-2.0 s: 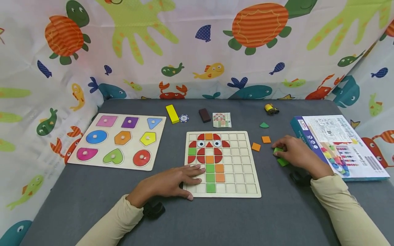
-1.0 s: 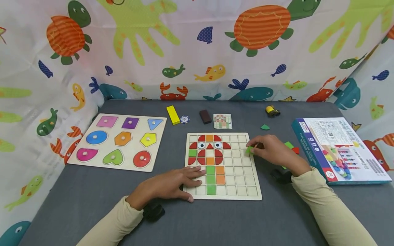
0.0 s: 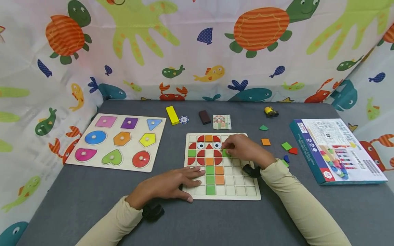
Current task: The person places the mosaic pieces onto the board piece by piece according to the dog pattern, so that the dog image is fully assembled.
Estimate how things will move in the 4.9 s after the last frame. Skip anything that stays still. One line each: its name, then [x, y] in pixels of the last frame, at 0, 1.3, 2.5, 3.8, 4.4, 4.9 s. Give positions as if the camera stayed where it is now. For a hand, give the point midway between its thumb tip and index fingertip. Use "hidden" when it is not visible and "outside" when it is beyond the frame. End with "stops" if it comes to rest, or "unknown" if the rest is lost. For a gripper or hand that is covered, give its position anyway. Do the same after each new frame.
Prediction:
red quarter-circle tile: [294, 150] [294, 150] hidden [240, 154] [228, 160] [228, 161]
right hand: [225, 150] [282, 147] [276, 148] [239, 153] [228, 158] [231, 156]

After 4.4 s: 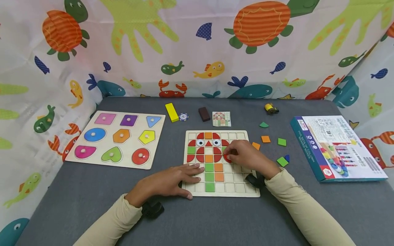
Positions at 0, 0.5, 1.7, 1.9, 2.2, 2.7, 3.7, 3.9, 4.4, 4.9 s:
orange square tile: [256, 146] [256, 146] [256, 146] [254, 146] [256, 147] [242, 155] [228, 168] stops
right hand: [227, 156] [230, 154] [258, 145] [254, 144] [255, 146] [242, 152] [227, 165] [231, 161] [253, 142] [262, 141]

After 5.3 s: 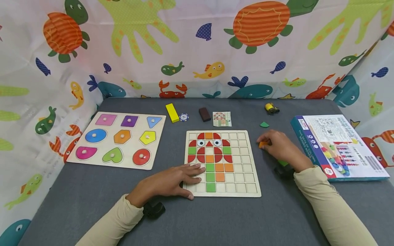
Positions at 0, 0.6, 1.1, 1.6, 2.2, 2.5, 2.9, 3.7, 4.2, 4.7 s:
orange square tile: [263, 144] [243, 159] [232, 174] [229, 177] stops
dark green quarter-circle tile: [264, 125] [264, 125] [264, 125] [264, 125] [264, 125] [264, 126] [264, 126] [258, 130] [248, 147] [238, 168]
right hand: [260, 144] [243, 156] [231, 171] [228, 173] [247, 140] [257, 129] [261, 127] [259, 127] [249, 144] [237, 164]

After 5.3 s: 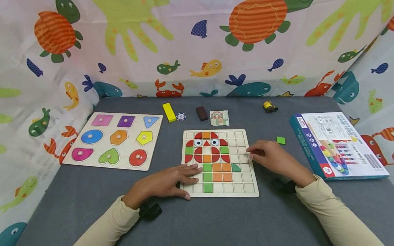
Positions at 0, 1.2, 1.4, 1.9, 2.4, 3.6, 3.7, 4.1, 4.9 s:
light green square tile: hidden [278, 166] [275, 169] [254, 172] [237, 178] stops
light green square tile: [281, 140] [281, 140] [281, 140] [281, 140] [281, 140] [279, 140] [279, 141] [271, 146] [253, 169]
right hand: [249, 154] [275, 165] [272, 167] [254, 169] [236, 174] [274, 138] [275, 140] [271, 147] [252, 167]

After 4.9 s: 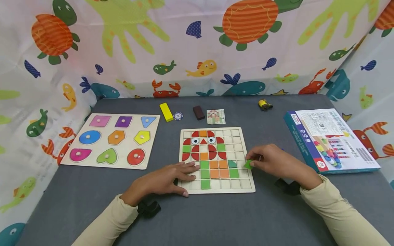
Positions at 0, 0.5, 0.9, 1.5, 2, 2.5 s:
light green square tile: [248, 165] [237, 181] [236, 184] stops
right hand: [248, 163] [235, 178] [233, 180] [253, 161] [278, 152] [274, 152]

